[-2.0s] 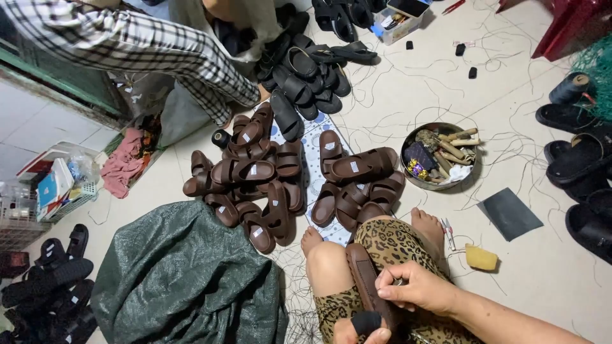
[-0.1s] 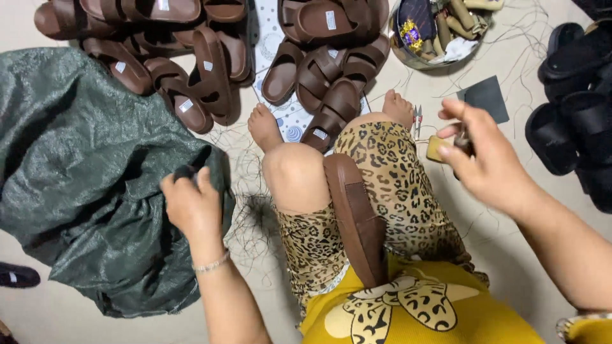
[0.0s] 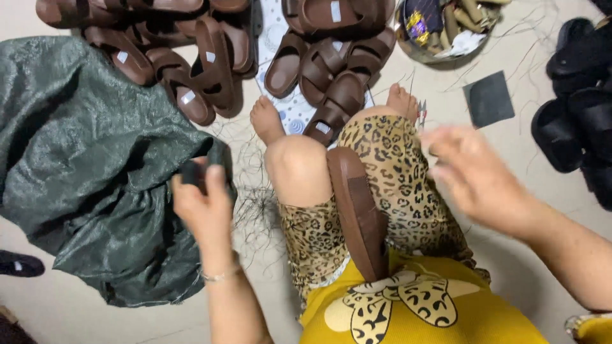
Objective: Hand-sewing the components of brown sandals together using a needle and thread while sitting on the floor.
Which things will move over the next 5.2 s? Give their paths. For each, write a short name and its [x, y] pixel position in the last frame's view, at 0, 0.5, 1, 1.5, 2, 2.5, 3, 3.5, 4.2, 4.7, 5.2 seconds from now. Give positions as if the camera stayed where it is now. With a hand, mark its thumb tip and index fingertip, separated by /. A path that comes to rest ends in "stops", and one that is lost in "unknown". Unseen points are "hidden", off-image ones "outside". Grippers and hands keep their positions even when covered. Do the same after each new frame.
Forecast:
sewing awl needle: [438, 153] [396, 206] [360, 205] [377, 210] [424, 217] [411, 220] [407, 217] [403, 214] [405, 194] [399, 203] [382, 202]
dark sewing thread: hidden [346, 216] [356, 214] [365, 212] [375, 210] [379, 209] [314, 202] [381, 210] hidden hidden [339, 215]
left hand: [216, 171]/[206, 164] [354, 235]/[329, 169] [356, 230]/[323, 167] [354, 230]/[353, 219] [321, 221]/[314, 197] [319, 225]/[317, 206] [228, 220]/[217, 203] [343, 225]/[326, 214] [290, 222]/[272, 195] [358, 236]/[338, 167] [338, 224]/[333, 211]
right hand: [440, 170]/[419, 143] [412, 224]/[372, 207] [359, 209]/[352, 185] [390, 217]/[367, 198] [405, 235]/[416, 242] [413, 218]/[405, 217] [602, 44]/[600, 38] [403, 230]/[396, 232] [417, 201]/[388, 176] [416, 224]/[375, 202] [381, 208]/[368, 185]

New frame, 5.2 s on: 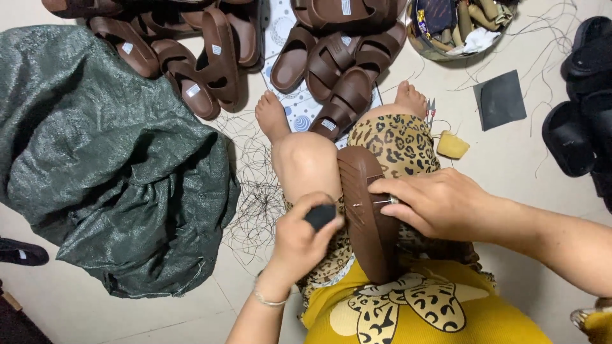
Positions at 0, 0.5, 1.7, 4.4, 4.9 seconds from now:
brown sandal: [370, 214] [370, 212] [366, 209] [367, 203] [367, 191]
sewing awl needle: [388, 201] [445, 188] [403, 196] [400, 192] [422, 176]
dark sewing thread: [342, 212] [401, 197] hidden [380, 206] [397, 195]
left hand: [341, 221]/[337, 207] [339, 217]/[338, 200] [366, 225]/[347, 166] outside [401, 237]/[395, 240]
right hand: [387, 207]/[374, 183] [457, 206]/[424, 184] [420, 214]/[382, 192] [383, 201]/[378, 200] [408, 171]/[400, 181]

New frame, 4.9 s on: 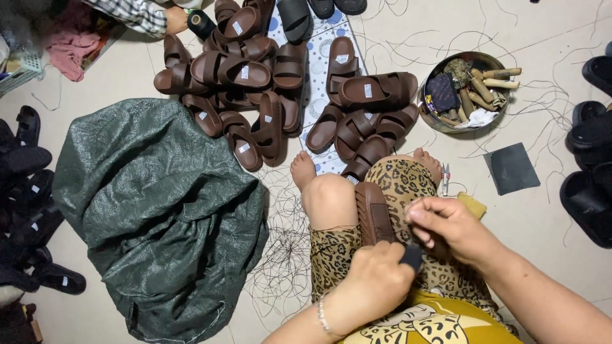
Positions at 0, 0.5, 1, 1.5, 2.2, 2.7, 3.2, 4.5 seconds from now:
brown sandal: [377, 229] [377, 229] [380, 227] [382, 235] [384, 241] [377, 238] [377, 238] [380, 231]
sewing awl needle: [426, 222] [442, 208] [421, 224] [414, 224] [404, 244] hidden hidden [405, 231]
dark sewing thread: [404, 234] [418, 235] [393, 226] [387, 249] [360, 241] [384, 234] [348, 206] hidden
left hand: [407, 268]/[401, 271] [409, 277]/[404, 278] [396, 257]/[389, 263] [403, 286]/[394, 286] [338, 252]/[343, 266] [338, 263]/[351, 269] [295, 149]/[311, 151] [376, 252]/[360, 190]
right hand: [413, 216]/[408, 226] [432, 206]/[425, 210] [401, 233]/[401, 232] [402, 230]/[409, 237] [384, 246]/[370, 238] [443, 207]/[431, 183] [433, 226]/[415, 254] [413, 242]/[386, 224]

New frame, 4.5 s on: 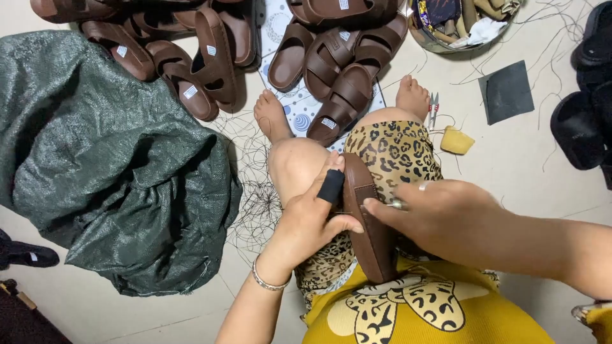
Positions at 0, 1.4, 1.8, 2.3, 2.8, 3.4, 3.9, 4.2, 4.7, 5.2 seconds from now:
brown sandal: [368, 218] [383, 212] [383, 212] [383, 212] [383, 212] [376, 215] [370, 217] stops
sewing awl needle: [396, 204] [421, 193] hidden hidden hidden [410, 195] [368, 195] [379, 197] [381, 199] [477, 164]
dark sewing thread: hidden [336, 201] [355, 201] [327, 189] [302, 179] [296, 194] [324, 201] [342, 205] [342, 206] [395, 182]
left hand: [362, 231]/[341, 157] [394, 235]/[390, 236] [323, 219]/[321, 203] [330, 181]/[337, 177] [220, 135]/[238, 144] [363, 226]/[351, 164] [361, 217]/[341, 168] [327, 238]/[327, 230] [331, 247]/[327, 243] [329, 205]/[322, 177]
right hand: [405, 215]/[373, 198] [404, 205]/[404, 213] [390, 185]/[386, 181] [406, 234]/[404, 220] [434, 157]/[428, 158] [420, 216]/[385, 197] [380, 202]/[369, 185] [387, 202]/[380, 184] [389, 203]/[382, 185] [491, 167]/[456, 144]

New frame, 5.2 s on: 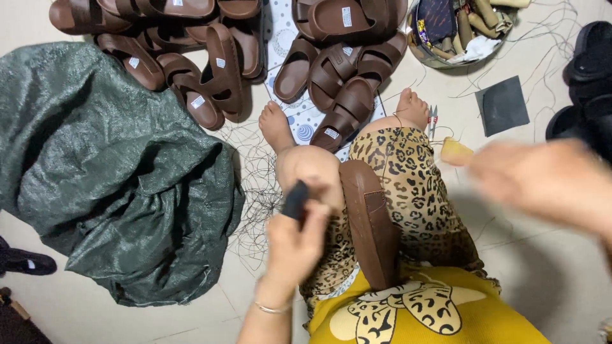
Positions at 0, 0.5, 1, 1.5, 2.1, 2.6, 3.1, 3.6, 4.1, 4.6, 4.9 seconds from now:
sewing awl needle: [471, 168] [403, 197] [383, 194] [383, 199] [402, 230] [405, 217] [408, 205] [418, 176] [401, 192] stops
dark sewing thread: [392, 187] [299, 205] [304, 206] [302, 210] [377, 213] [317, 210] [377, 210] [376, 206] [362, 199] hidden hidden
left hand: [328, 210]/[321, 182] [351, 220]/[341, 192] [354, 214]/[344, 195] [353, 220]/[347, 193] [304, 214]/[291, 187] [266, 211]/[266, 194] [364, 246]/[352, 256] [354, 239]/[340, 258] [341, 222]/[325, 177] [364, 229]/[346, 163] [367, 223]/[348, 164]
right hand: [484, 171]/[450, 149] [407, 212]/[374, 199] [391, 199]/[378, 192] [422, 207]/[381, 180] [403, 230]/[413, 230] [449, 127]/[457, 127] [399, 213]/[386, 188] [399, 175]/[420, 200] [412, 208]/[381, 186] [417, 213]/[379, 193] [414, 212]/[377, 188]

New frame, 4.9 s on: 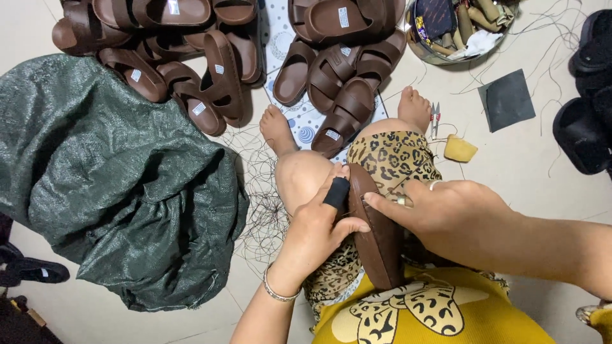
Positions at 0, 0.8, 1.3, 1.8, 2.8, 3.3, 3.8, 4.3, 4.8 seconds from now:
sewing awl needle: [400, 202] [376, 203] [395, 200] [395, 198] [423, 205] [416, 222] [402, 190] [570, 94] [421, 217]
dark sewing thread: hidden [300, 212] [293, 210] [304, 216] [338, 211] [366, 213] [379, 212] [317, 201] [389, 212]
left hand: [367, 229]/[346, 169] [353, 221]/[348, 206] [343, 217]/[331, 193] [356, 217]/[347, 200] [321, 214]/[304, 187] [328, 216]/[326, 192] [322, 213]/[316, 192] [259, 211]/[257, 196] [361, 221]/[345, 202]
right hand: [414, 217]/[376, 194] [391, 206]/[376, 185] [409, 207]/[384, 193] [403, 205]/[377, 190] [408, 218]/[412, 225] [400, 244]/[410, 245] [412, 204]/[396, 179] [537, 90]/[547, 70] [406, 225]/[397, 221]

